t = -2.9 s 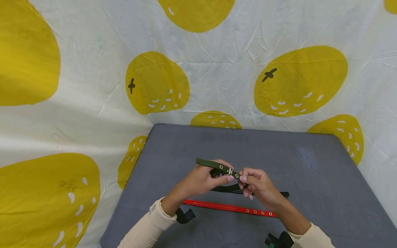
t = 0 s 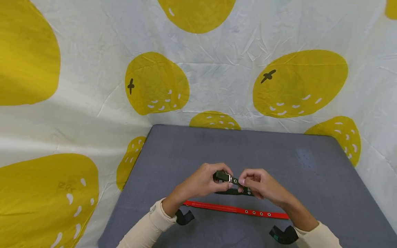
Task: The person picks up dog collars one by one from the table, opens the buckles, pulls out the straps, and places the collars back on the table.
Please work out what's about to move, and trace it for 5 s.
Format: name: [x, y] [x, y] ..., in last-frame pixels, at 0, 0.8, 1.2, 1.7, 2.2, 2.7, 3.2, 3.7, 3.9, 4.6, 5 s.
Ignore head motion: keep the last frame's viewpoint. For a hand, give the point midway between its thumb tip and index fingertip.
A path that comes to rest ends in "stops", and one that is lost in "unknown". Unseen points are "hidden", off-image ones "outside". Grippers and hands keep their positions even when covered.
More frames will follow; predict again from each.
dark green dog collar: [232, 187] [231, 188] [231, 188] [233, 192] [233, 190] [233, 187] [235, 188] [236, 184] [236, 183] [240, 181] [240, 175]
left hand: [236, 183] [237, 184] [236, 183] [238, 185] [239, 183] [238, 181] [237, 180] [233, 178] [231, 179] [211, 160] [199, 158]
right hand: [245, 185] [248, 184] [248, 186] [245, 187] [251, 186] [250, 183] [255, 182] [263, 175] [265, 172] [280, 156] [286, 155]

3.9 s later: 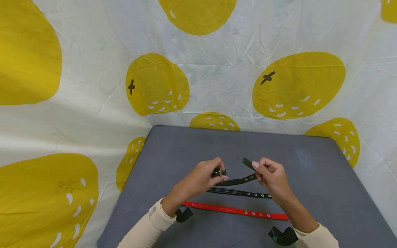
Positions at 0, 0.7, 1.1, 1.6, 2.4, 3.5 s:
dark green dog collar: [234, 182] [239, 180] [238, 174] [239, 163] [237, 168] [234, 170]
left hand: [230, 178] [210, 159] [198, 157] [189, 156] [191, 159] [191, 166]
right hand: [263, 171] [277, 156] [284, 154] [288, 157] [285, 170] [286, 178]

